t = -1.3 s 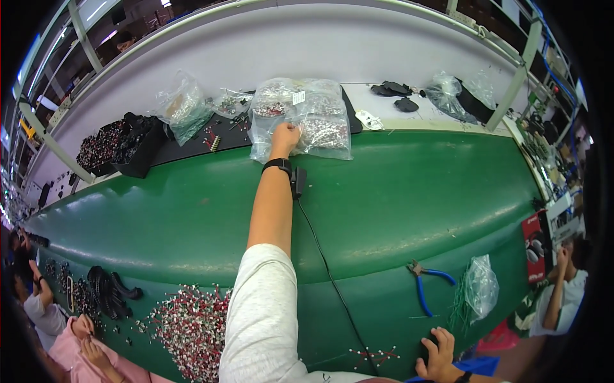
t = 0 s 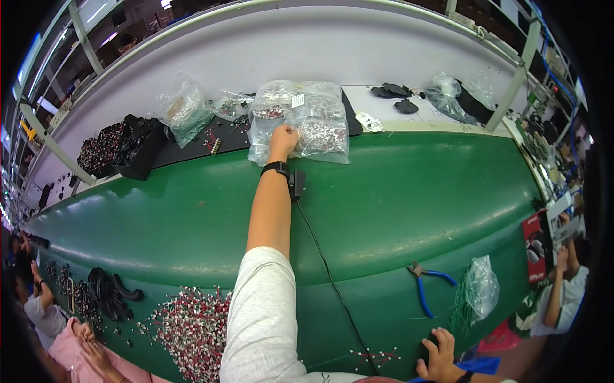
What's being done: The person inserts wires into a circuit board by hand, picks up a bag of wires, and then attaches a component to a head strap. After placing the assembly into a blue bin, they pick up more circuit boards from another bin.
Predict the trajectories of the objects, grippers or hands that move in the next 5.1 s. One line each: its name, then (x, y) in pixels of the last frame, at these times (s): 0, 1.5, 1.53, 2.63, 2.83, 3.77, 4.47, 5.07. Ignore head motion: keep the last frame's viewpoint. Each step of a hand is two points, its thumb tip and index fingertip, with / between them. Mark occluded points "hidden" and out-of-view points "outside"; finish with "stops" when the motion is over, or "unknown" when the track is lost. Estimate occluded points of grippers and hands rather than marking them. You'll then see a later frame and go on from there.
clear zip bag of red wires with white connectors: (320, 138) (320, 138) (320, 138) (320, 138) (320, 138) (310, 137) (313, 138) (299, 135)
left hand: (300, 130)/(292, 133) (294, 132)/(293, 131) (294, 132)/(293, 131) (292, 132)/(292, 132) (290, 133)/(290, 133) (277, 130)/(274, 132) (284, 127)/(285, 132) (269, 129)/(263, 132)

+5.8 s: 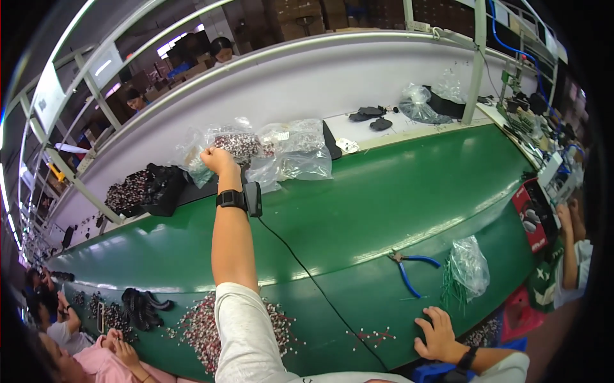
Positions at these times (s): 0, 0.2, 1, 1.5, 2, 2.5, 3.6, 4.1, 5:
clear zip bag of red wires with white connectors: (236, 146) (221, 133) outside outside outside outside (337, 378) (331, 371) (332, 370)
left hand: (210, 148)/(210, 147) (185, 135)/(187, 131) outside outside outside outside outside/(319, 363) outside/(326, 379) (350, 382)/(347, 382)
right hand: (419, 342)/(420, 322) (418, 339)/(420, 322) outside outside outside outside outside outside outside

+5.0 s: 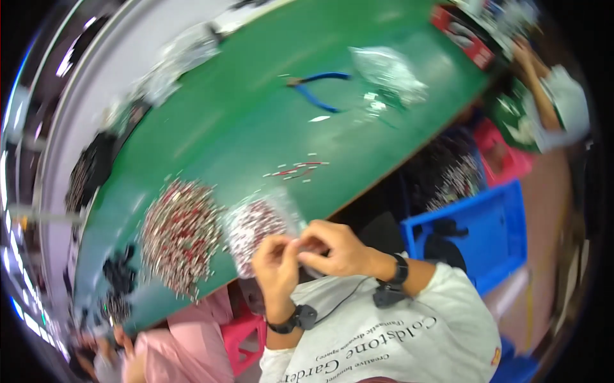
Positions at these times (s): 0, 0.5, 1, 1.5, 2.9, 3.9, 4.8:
clear zip bag of red wires with white connectors: (259, 228) (257, 225) (255, 231) (256, 230) (258, 239) (264, 232) (269, 235)
left hand: (294, 240)/(291, 243) (291, 245)/(288, 246) (292, 247)/(289, 246) (286, 253)/(287, 252) (301, 265)/(298, 264) (298, 262)/(295, 262) (288, 273)/(286, 282)
right hand: (301, 256)/(303, 243) (301, 263)/(308, 253) (304, 261)/(310, 257) (305, 263)/(311, 261) (309, 258)/(316, 255) (299, 265)/(302, 262) (288, 266)/(300, 262)

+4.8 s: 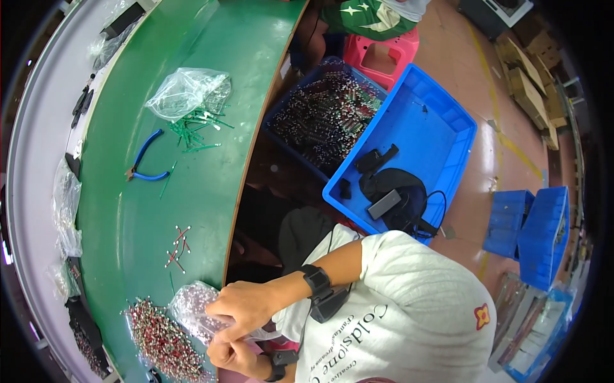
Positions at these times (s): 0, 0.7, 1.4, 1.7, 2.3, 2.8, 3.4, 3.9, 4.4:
clear zip bag of red wires with white connectors: (199, 308) (257, 361) (174, 219) (94, 138) (142, 173) stops
left hand: (226, 333)/(236, 337) outside (211, 371)/(216, 369) (230, 359)/(235, 357) (257, 331)/(259, 329) (264, 262)/(262, 256) (249, 211)/(245, 207) (246, 217)/(244, 211) (248, 209)/(249, 203)
right hand: (222, 327)/(234, 315) outside/(208, 373) (75, 199)/(95, 208) (30, 162)/(46, 142) (159, 247)/(154, 238) (316, 226)/(315, 206) (292, 233)/(278, 198) (423, 191)/(426, 176) (428, 198)/(448, 195)

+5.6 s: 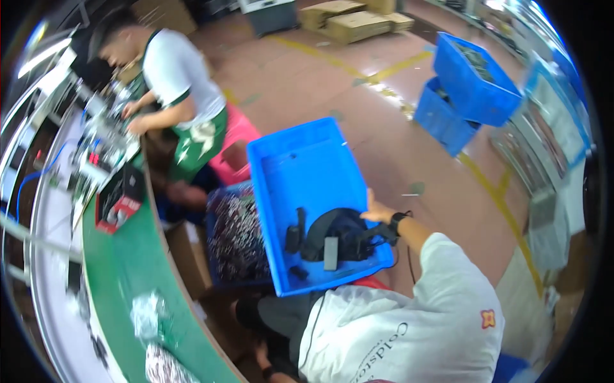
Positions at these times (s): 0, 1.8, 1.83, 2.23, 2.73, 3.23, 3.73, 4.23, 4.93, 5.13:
left hand: (262, 334)/(258, 332) (262, 338)/(256, 335) (261, 341)/(255, 338) (258, 342)/(255, 338) (258, 337)/(256, 334) (263, 343)/(259, 342) stops
right hand: (364, 216)/(374, 189) (387, 166)/(389, 150) (369, 181)/(374, 163) (356, 213)/(363, 184) (360, 203)/(367, 201) (365, 205)/(370, 204) (365, 204)/(368, 199) (350, 243)/(346, 222) (358, 249)/(353, 236) (349, 237)/(346, 224)

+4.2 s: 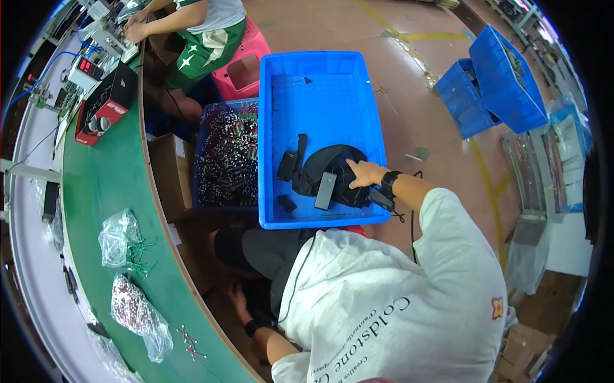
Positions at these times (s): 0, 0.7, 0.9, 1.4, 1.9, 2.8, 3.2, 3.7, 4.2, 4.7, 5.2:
black cap with head strap and mounted device: (336, 175) (334, 174) (333, 169) (328, 168) (330, 169) (330, 169) (328, 168) (320, 167) stops
small black rectangular module: (287, 167) (287, 167) (287, 167) (287, 167) (287, 167) (287, 167) (287, 167) (287, 167) (287, 167) (279, 172) (328, 173)
left hand: (237, 284)/(234, 280) (239, 281)/(236, 278) (239, 280)/(236, 277) (238, 281)/(235, 277) (239, 280)/(236, 277) (235, 272)/(230, 268) (234, 267)/(228, 261) (242, 243)/(239, 229) (292, 185)/(282, 179) (292, 190)/(285, 187) (323, 189)/(323, 188)
right hand: (351, 185)/(350, 163) (358, 194)/(355, 179) (352, 178)/(352, 164) (348, 177)/(337, 158) (365, 151)/(361, 138) (380, 180)/(389, 175) (346, 148)/(357, 146) (343, 143)/(349, 151) (348, 147)/(347, 144) stops

